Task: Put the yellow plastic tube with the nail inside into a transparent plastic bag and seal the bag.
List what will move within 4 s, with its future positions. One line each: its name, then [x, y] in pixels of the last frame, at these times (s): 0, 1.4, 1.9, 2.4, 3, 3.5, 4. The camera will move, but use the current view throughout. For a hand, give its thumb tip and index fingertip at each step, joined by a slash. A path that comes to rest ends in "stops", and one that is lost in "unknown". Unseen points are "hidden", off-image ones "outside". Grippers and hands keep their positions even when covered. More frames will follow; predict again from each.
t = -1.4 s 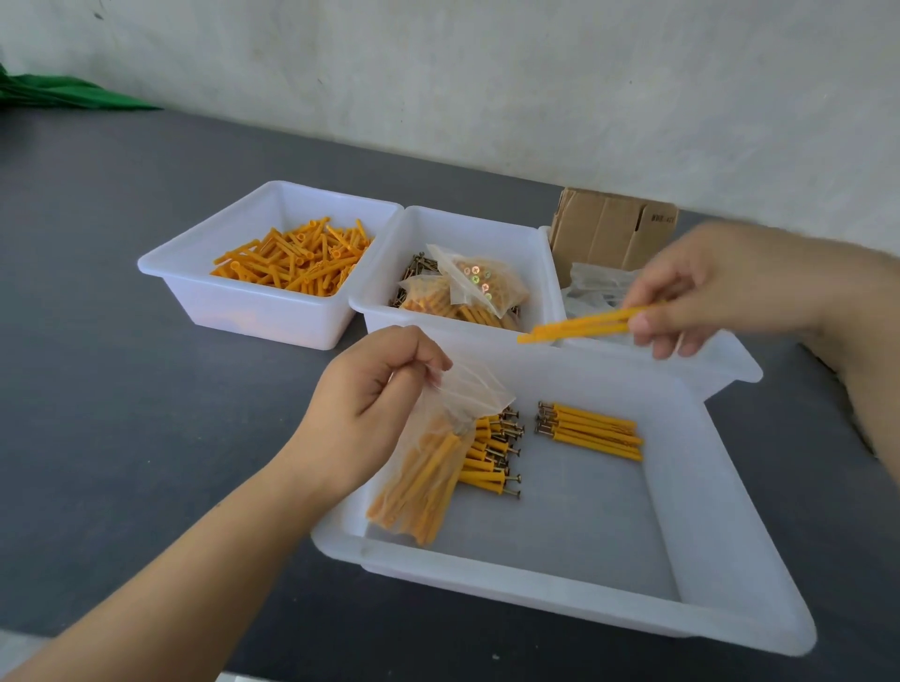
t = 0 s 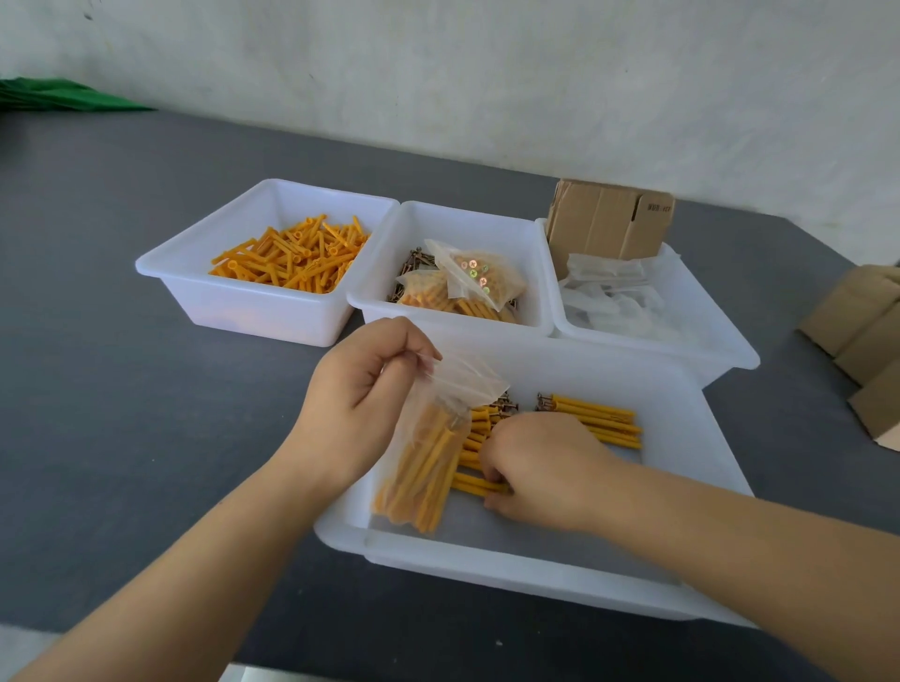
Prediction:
few yellow tubes with nails: [481, 485] [497, 364] hidden hidden hidden hidden hidden
few yellow tubes with nails: hidden hidden hidden [476, 471] [471, 480] [475, 442] [470, 492]
right hand: [482, 492]/[508, 486] [508, 358]/[491, 351] [449, 381]/[427, 363] [509, 312]/[467, 309] [485, 478]/[504, 481] [483, 447]/[466, 434] [480, 494]/[497, 494]

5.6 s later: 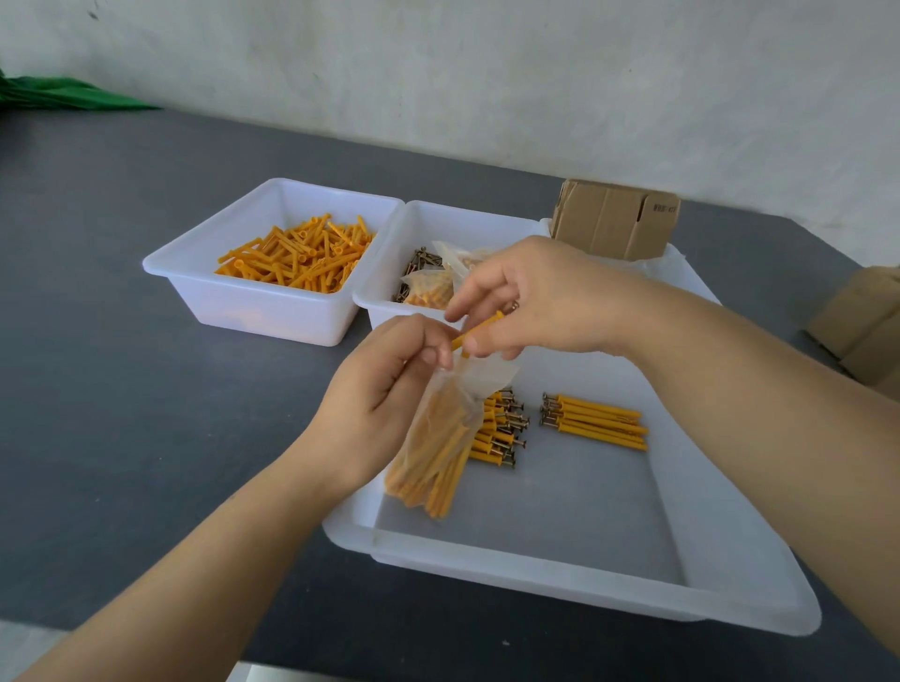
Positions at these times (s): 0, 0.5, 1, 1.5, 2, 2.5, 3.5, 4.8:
few yellow tubes with nails: [478, 332] [485, 381] hidden hidden hidden hidden hidden hidden
few yellow tubes with nails: hidden hidden hidden hidden [485, 431] [538, 351] [486, 358] hidden
left hand: [428, 350]/[450, 369] [432, 350]/[451, 372] [422, 344]/[444, 362] [414, 347]/[437, 361] [417, 348]/[440, 363] [421, 348]/[447, 364] [427, 347]/[452, 366] [407, 337]/[426, 360]
right hand: [468, 342]/[451, 323] [495, 353]/[478, 356] [477, 347]/[440, 367] [507, 423]/[495, 405] [493, 426]/[503, 420] [567, 335]/[558, 335] [482, 364]/[464, 351] [511, 419]/[510, 410]

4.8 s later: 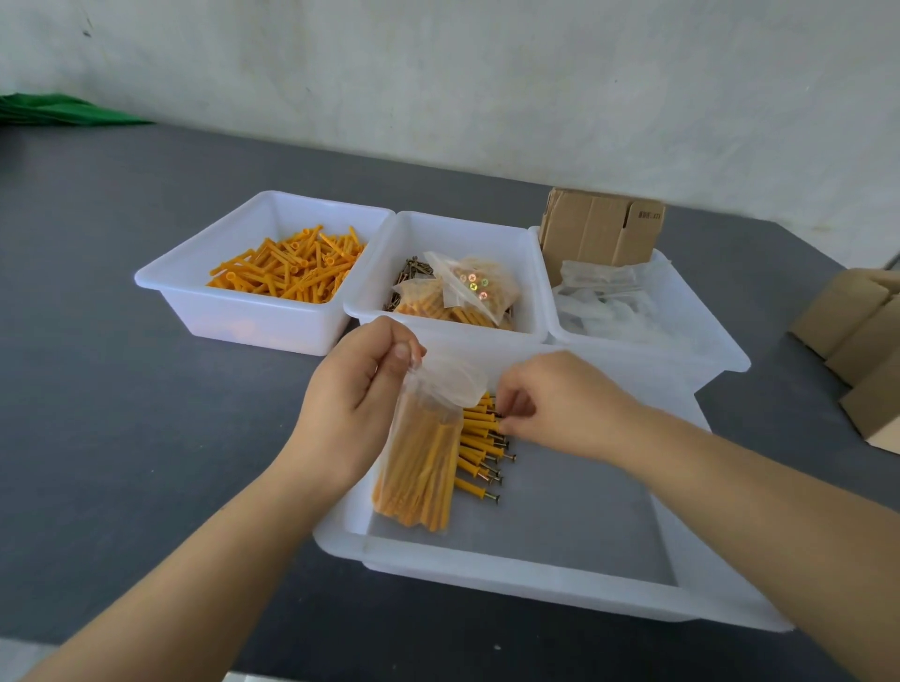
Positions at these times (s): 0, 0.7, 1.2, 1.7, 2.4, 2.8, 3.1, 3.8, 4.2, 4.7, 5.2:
clear zip bag of yellow tubes: [423, 447] [424, 448] [423, 446] [422, 452] [422, 454] [420, 452] [422, 453] [637, 455] [634, 449] [627, 453] [628, 457]
few yellow tubes with nails: hidden [483, 423] [518, 347] [464, 382] [469, 374] hidden hidden hidden hidden hidden hidden
left hand: [396, 346]/[414, 368] [398, 347]/[417, 368] [397, 349]/[416, 369] [404, 348]/[423, 368] [408, 350]/[424, 372] [403, 347]/[420, 372] [402, 348]/[423, 369] [598, 415]/[609, 414] [596, 393]/[602, 361] [677, 387]/[662, 388] [658, 384]/[657, 391]
right hand: [502, 425]/[501, 415] [482, 428]/[488, 416] [546, 341]/[533, 333] [486, 373]/[468, 363] [478, 378]/[457, 371] [443, 380]/[428, 387] [458, 400]/[454, 399] [692, 408]/[694, 415] [699, 403]/[702, 362] [685, 394]/[683, 400] [669, 392]/[671, 396]

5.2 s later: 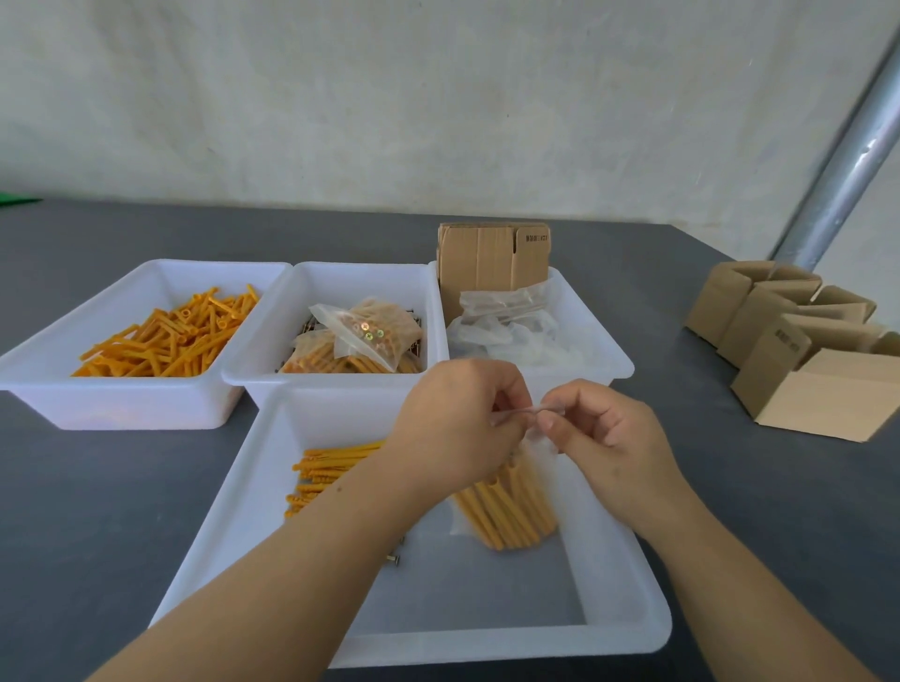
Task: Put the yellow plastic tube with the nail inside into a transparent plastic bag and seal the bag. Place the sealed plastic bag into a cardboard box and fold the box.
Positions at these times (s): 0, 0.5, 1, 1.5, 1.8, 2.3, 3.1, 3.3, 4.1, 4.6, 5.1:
clear zip bag of yellow tubes: [506, 489] [500, 490] [504, 490] [509, 488] [509, 494] [511, 504] [384, 438] [311, 378] [372, 316] [379, 330] [379, 330]
small brown cardboard box: hidden hidden hidden hidden hidden hidden hidden hidden [478, 260] [481, 276] [514, 236]
large white plastic tray: [429, 515] [429, 515] [429, 515] [429, 515] [429, 515] [429, 515] [339, 545] [198, 550] [145, 522] stops
left hand: [525, 410]/[524, 417] [503, 412]/[503, 418] [495, 431]/[485, 433] [472, 418]/[466, 421] [461, 424]/[460, 427] [500, 423]/[500, 434] [366, 275]/[368, 311] [301, 212]/[311, 245] [330, 274]/[333, 282] [331, 264]/[314, 253] [483, 228]/[452, 58]
right hand: [540, 416]/[536, 421] [530, 421]/[534, 424] [522, 431]/[521, 428] [531, 417]/[528, 427] [521, 426]/[522, 427] [519, 428]/[521, 436] [523, 396]/[489, 408] [435, 406]/[406, 429] [504, 235]/[503, 206] [499, 254]/[498, 251] [548, 139]/[539, 141]

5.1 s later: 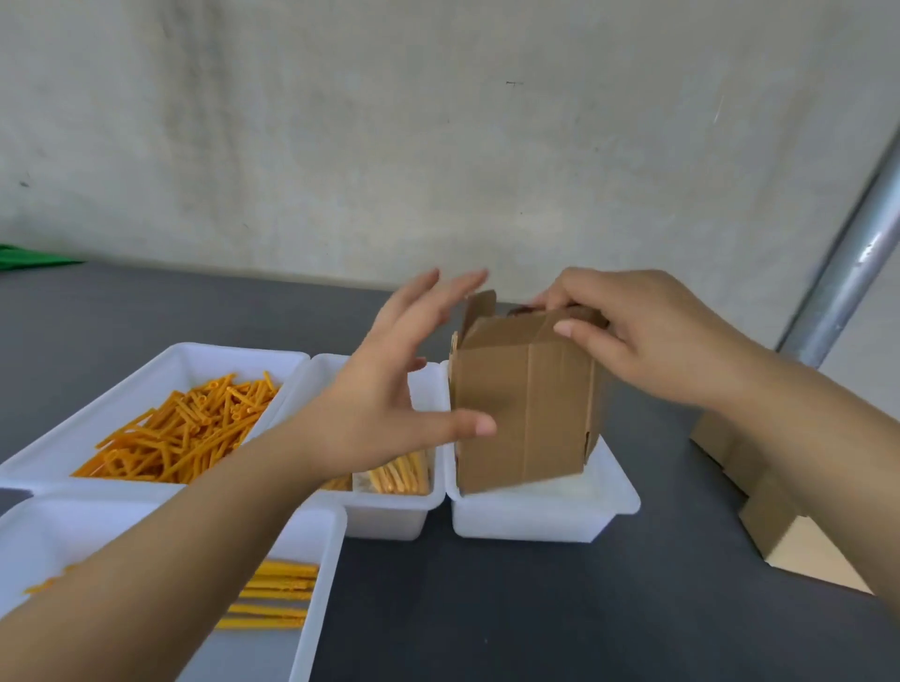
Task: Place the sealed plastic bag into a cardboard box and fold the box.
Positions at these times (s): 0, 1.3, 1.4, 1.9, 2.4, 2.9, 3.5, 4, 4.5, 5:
clear zip bag of yellow tubes: [394, 472] [394, 472] [394, 472] [394, 472] [394, 472] [394, 472] [394, 472] [394, 472] [394, 472] [382, 453]
small brown cardboard box: [527, 399] outside outside outside outside outside [542, 648] [497, 610] [512, 621] [485, 639]
left hand: [501, 421]/[482, 272] outside outside outside outside/[565, 593] [547, 613]/[546, 616] [468, 563]/[485, 622] [450, 572]/[431, 509] [459, 580]/[488, 576] [488, 601]/[490, 545]
right hand: [561, 319]/[553, 318] outside outside outside/[524, 555] outside/[597, 602] [681, 678]/[651, 568] outside/[566, 589] [535, 677]/[509, 567] [410, 414]/[440, 425] [362, 452]/[405, 438]

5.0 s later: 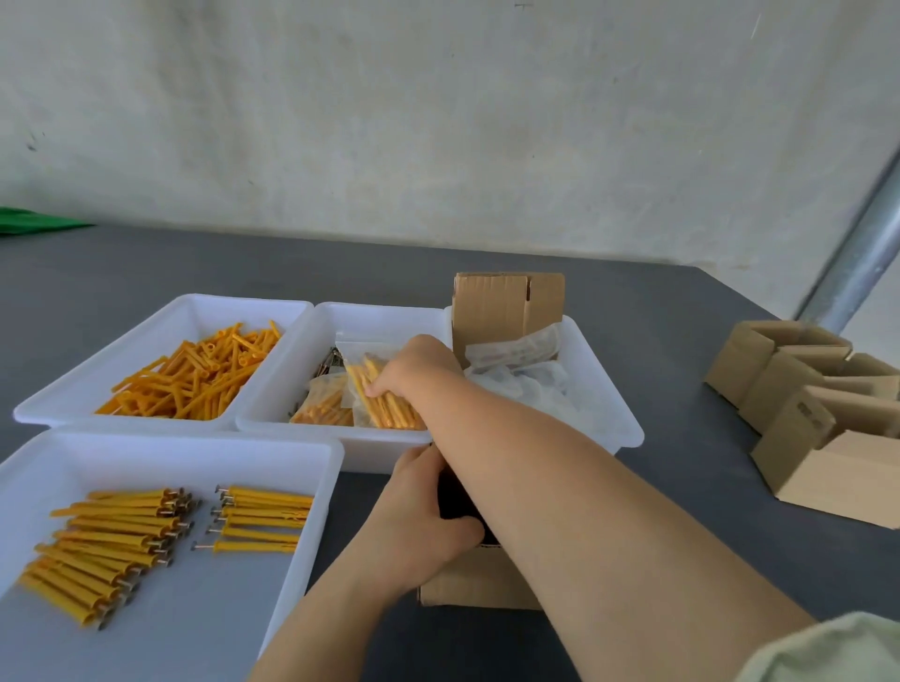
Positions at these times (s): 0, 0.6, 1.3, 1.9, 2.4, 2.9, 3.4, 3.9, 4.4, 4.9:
clear zip bag of yellow tubes: [381, 389] [484, 331] [504, 516] [514, 532] [514, 532] [514, 532] [514, 532] hidden hidden hidden
small brown cardboard box: [478, 555] [499, 534] [500, 541] [505, 531] [499, 531] [504, 529] [503, 548] stops
clear zip bag of yellow tubes: hidden [403, 387] [403, 387] [403, 387] [394, 393] [420, 351] [509, 463] [490, 513] [499, 512] [532, 528]
left hand: [482, 522]/[484, 470] [475, 530]/[465, 434] [486, 534]/[451, 436] [489, 525]/[446, 422] [488, 525]/[446, 423] [487, 525]/[447, 425] [494, 527]/[450, 436] [494, 540]/[445, 419] [472, 471]/[481, 478] [515, 494]/[496, 487]
right hand: [362, 390]/[405, 376] [469, 334]/[470, 313] [477, 534]/[458, 520] [422, 363]/[417, 327] [412, 413]/[414, 379] [440, 347]/[441, 322] [528, 442]/[538, 428] [523, 545]/[505, 516] [517, 525]/[514, 484] [564, 510]/[576, 523]

